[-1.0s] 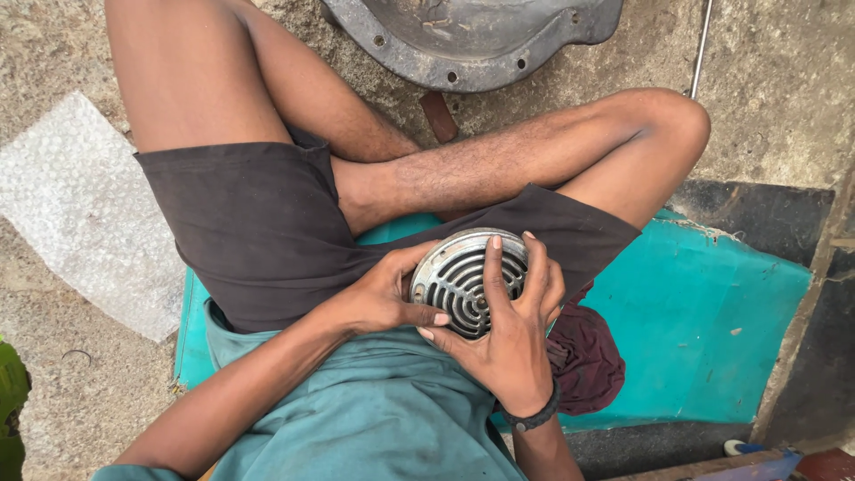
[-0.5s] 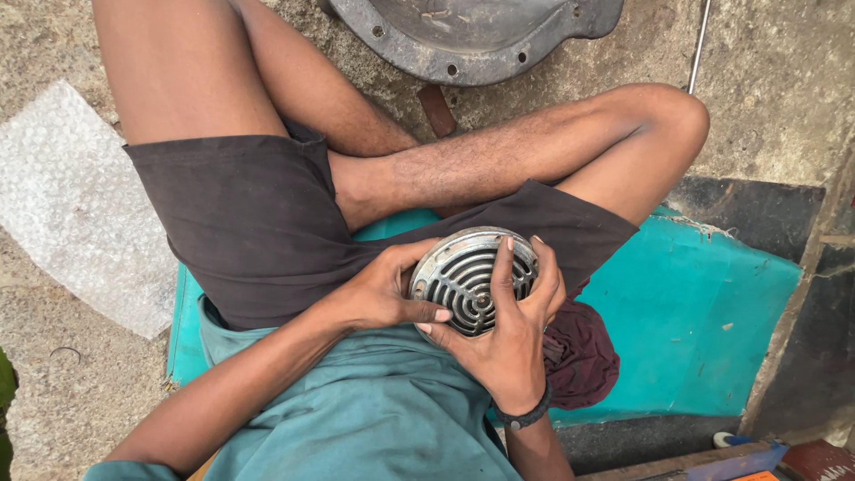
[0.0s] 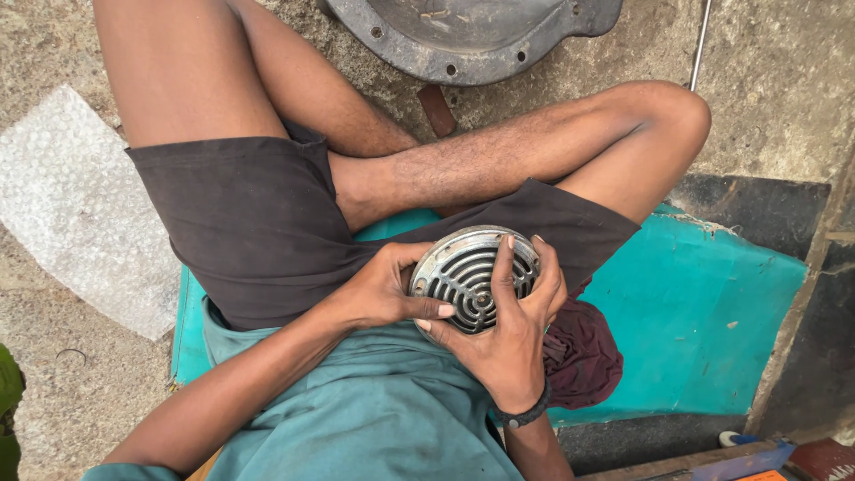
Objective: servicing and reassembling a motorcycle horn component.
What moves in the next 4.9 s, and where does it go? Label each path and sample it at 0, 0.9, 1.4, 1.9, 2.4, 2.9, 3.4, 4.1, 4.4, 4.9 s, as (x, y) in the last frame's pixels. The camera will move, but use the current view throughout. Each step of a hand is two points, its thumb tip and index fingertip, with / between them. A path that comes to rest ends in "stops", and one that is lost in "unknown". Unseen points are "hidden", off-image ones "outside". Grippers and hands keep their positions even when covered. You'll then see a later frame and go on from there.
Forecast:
round metal horn with chrome grille: (476, 281) (476, 286) (478, 287) (474, 289) (420, 272) (392, 258) (399, 249) (427, 257) (431, 263) (432, 263)
left hand: (450, 313)/(469, 267) (456, 307)/(459, 254) (459, 307)/(458, 254) (469, 301)/(460, 256) (400, 282)/(403, 224) (385, 276)/(376, 219) (394, 259)/(383, 211) (421, 270)/(418, 224) (425, 276)/(423, 228) (425, 276)/(426, 231)
right hand: (419, 326)/(502, 239) (485, 336)/(612, 248) (507, 311)/(522, 283) (503, 310)/(517, 283) (586, 165)/(600, 140) outside outside (506, 236)/(506, 228) (498, 247)/(489, 243) (495, 243)/(496, 236)

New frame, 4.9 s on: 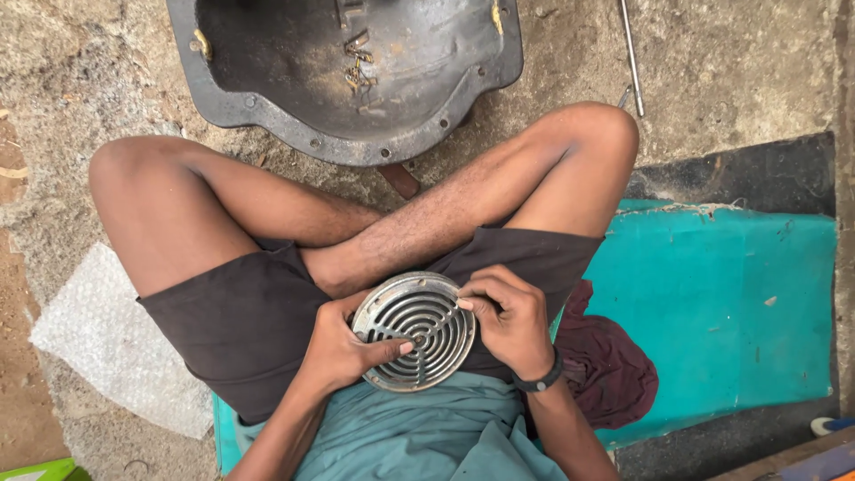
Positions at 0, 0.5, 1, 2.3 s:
right hand: (467, 299)/(465, 292) (468, 304)/(464, 289) (470, 312)/(464, 292) (474, 319)/(465, 305)

